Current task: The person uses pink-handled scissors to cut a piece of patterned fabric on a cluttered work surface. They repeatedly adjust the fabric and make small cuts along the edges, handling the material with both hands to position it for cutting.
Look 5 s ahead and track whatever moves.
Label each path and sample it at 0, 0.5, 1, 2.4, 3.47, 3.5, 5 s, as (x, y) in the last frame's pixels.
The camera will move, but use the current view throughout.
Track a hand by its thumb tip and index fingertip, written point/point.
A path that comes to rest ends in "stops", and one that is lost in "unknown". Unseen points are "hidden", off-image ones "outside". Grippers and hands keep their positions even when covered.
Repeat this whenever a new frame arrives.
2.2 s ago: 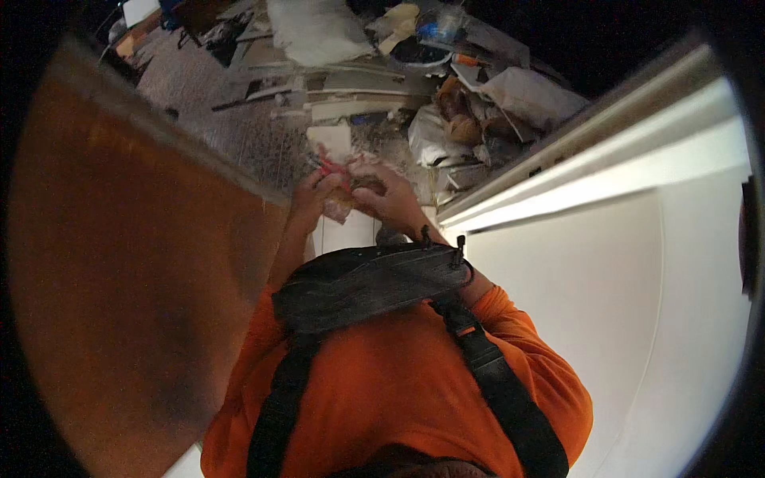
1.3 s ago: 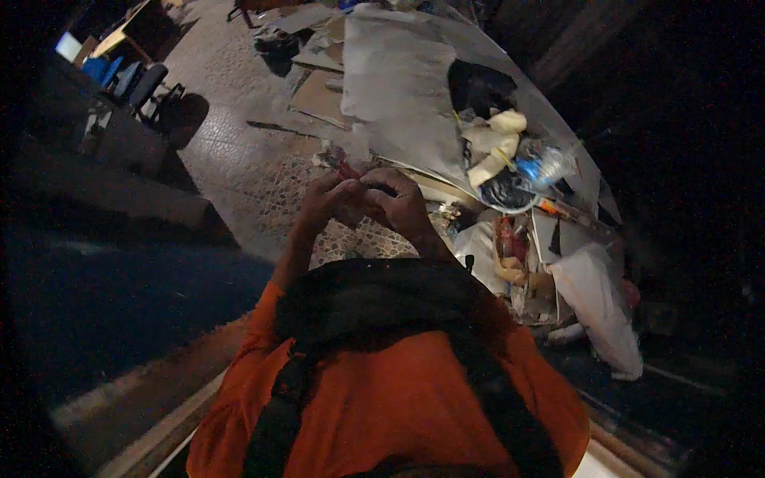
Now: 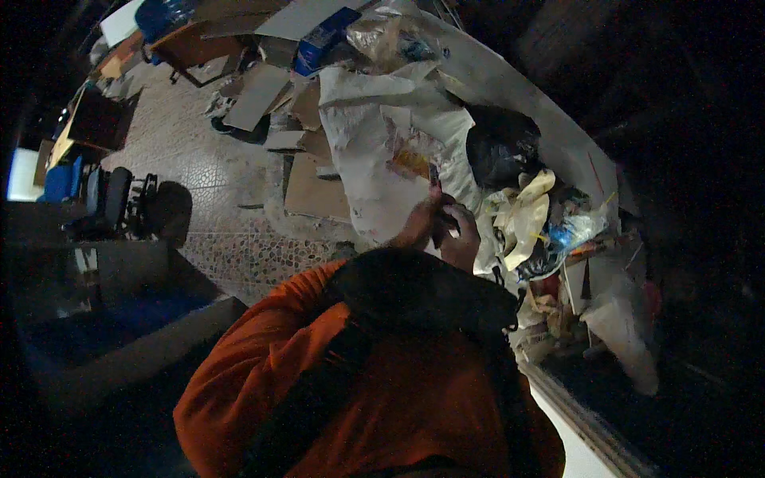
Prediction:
pink-handled cutting tool: (435, 188) (416, 175) (458, 188) (484, 143) (536, 138) (535, 138) (542, 129)
orange and yellow patterned piece: (414, 157) (419, 161) (419, 161) (495, 97) (494, 116) (493, 119) (504, 99)
left hand: (439, 190)/(453, 205) (410, 176)/(428, 199) (452, 185)/(463, 195) (464, 119)/(475, 110) (465, 131)/(472, 125) (467, 124)/(471, 123) (478, 112)/(482, 102)
right hand: (438, 222)/(448, 206) (411, 209)/(419, 196) (454, 200)/(457, 193) (482, 159)/(485, 152) (512, 133)/(509, 132) (511, 134)/(508, 133) (539, 142)/(541, 135)

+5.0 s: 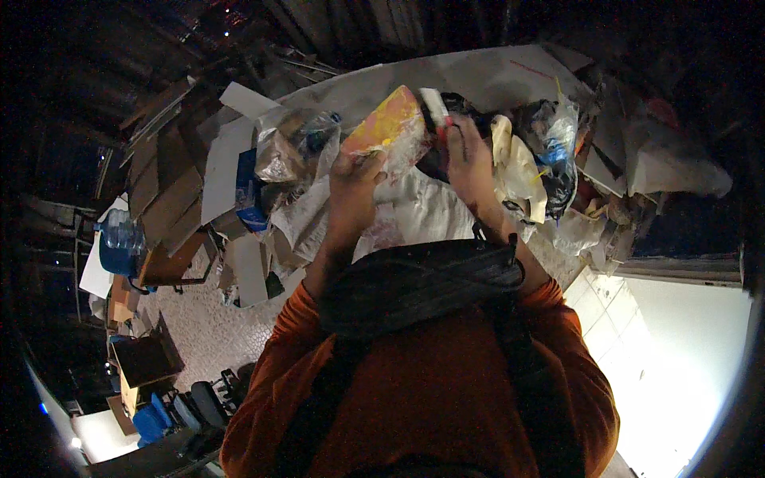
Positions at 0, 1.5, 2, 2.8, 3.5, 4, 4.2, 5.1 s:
pink-handled cutting tool: (441, 116) (426, 129) (407, 226) (403, 226) (411, 227) (408, 216) (422, 215) (413, 212)
orange and yellow patterned piece: (390, 129) (384, 155) (397, 215) (401, 211) (399, 213) stops
left hand: (384, 161)/(380, 147) (380, 173)/(375, 159) (392, 222)/(393, 218) (395, 219)/(398, 213) (397, 219)/(400, 213) (397, 222)/(398, 217) stops
right hand: (449, 130)/(446, 120) (424, 143)/(429, 120) (415, 243)/(407, 222) (403, 237)/(403, 227) (416, 233)/(417, 224) (409, 230)/(412, 216) (416, 209)/(428, 193) (406, 228)/(413, 218)

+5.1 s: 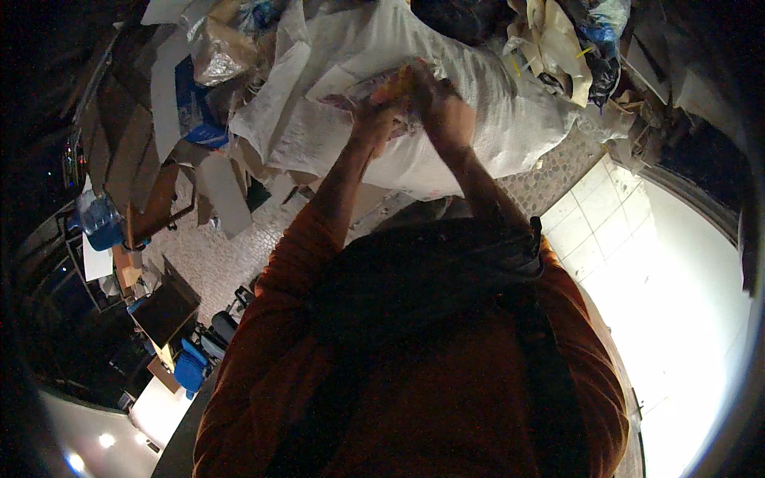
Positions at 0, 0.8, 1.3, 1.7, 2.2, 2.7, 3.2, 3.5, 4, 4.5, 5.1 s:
left hand: (405, 103)/(402, 89) (403, 102)/(398, 91) (407, 104)/(403, 89) (407, 101)/(400, 90) (404, 104)/(402, 90) (406, 106)/(402, 91) (404, 109)/(404, 94) (403, 102)/(399, 87) (387, 112)/(391, 105) (397, 116)/(399, 112) (398, 114)/(400, 111)
right hand: (417, 103)/(425, 90) (429, 85)/(439, 80) (412, 101)/(422, 78) (409, 95)/(418, 73) (415, 101)/(416, 81) (420, 96)/(423, 73) (414, 102)/(413, 78) (424, 87)/(427, 67) (425, 96)/(428, 73) (422, 103)/(417, 83) (416, 93)/(410, 73)

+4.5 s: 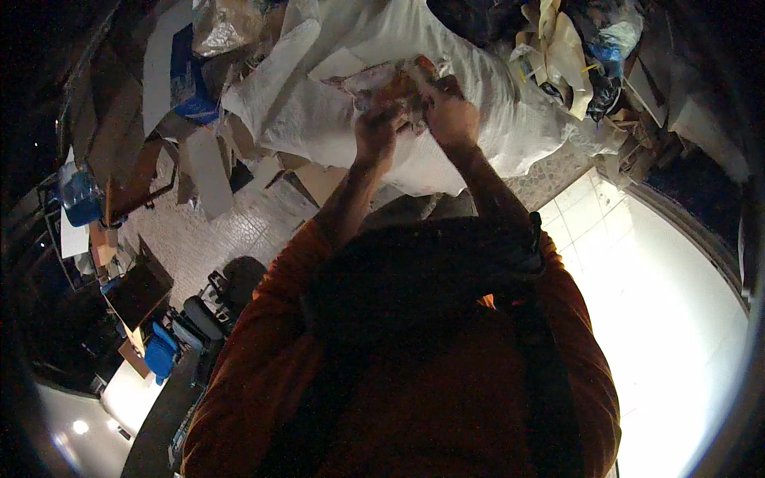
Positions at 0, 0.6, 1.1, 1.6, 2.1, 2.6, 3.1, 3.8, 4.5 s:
pink-handled cutting tool: (424, 82) (421, 77) (417, 86) (450, 84) (409, 94) (420, 89) (434, 95) (406, 106) (400, 88)
left hand: (399, 107)/(401, 103) (400, 105)/(402, 102) (402, 104)/(405, 102) (394, 100)/(394, 99) (390, 97)/(394, 95) (387, 102)/(390, 102) (377, 90)/(376, 94) (392, 134)/(391, 103) (389, 137)/(387, 101)
right hand: (425, 98)/(422, 77) (421, 86)/(419, 66) (419, 106)/(416, 87) (449, 88)/(455, 73) (407, 109)/(403, 88) (416, 97)/(423, 93) (433, 96)/(433, 92) (413, 118)/(410, 105) (404, 98)/(404, 84)

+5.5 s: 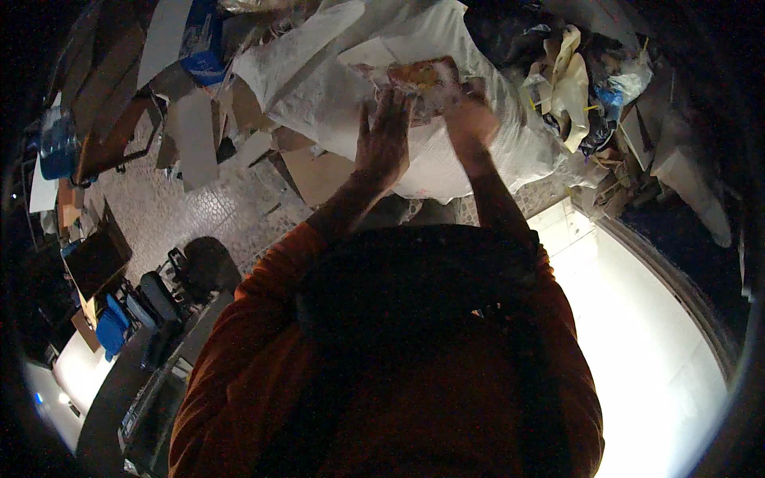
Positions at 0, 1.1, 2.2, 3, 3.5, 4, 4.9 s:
pink-handled cutting tool: (449, 84) (452, 84) (455, 88) (429, 90) (438, 78) (429, 79) (418, 84)
right hand: (444, 99)/(451, 84) (445, 100)/(451, 89) (448, 100)/(455, 97) (437, 103)/(438, 87) (431, 95)/(437, 86) (432, 89)/(440, 82) (424, 96)/(429, 87)

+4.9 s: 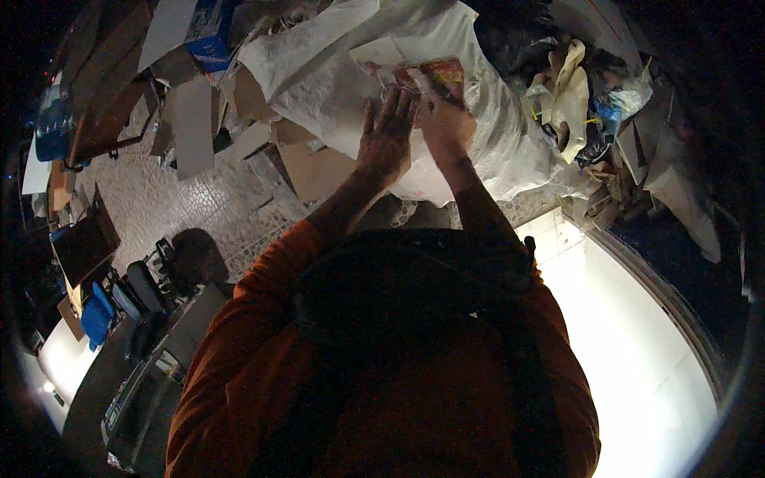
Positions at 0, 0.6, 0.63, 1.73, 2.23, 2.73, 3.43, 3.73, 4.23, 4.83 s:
right hand: (429, 98)/(434, 90) (435, 101)/(437, 90) (434, 102)/(436, 92) (429, 102)/(434, 85) (421, 104)/(413, 75) (442, 89)/(442, 83) (433, 80)/(432, 66) (433, 83)/(432, 69) (426, 77)/(429, 69) (451, 74)/(458, 65)

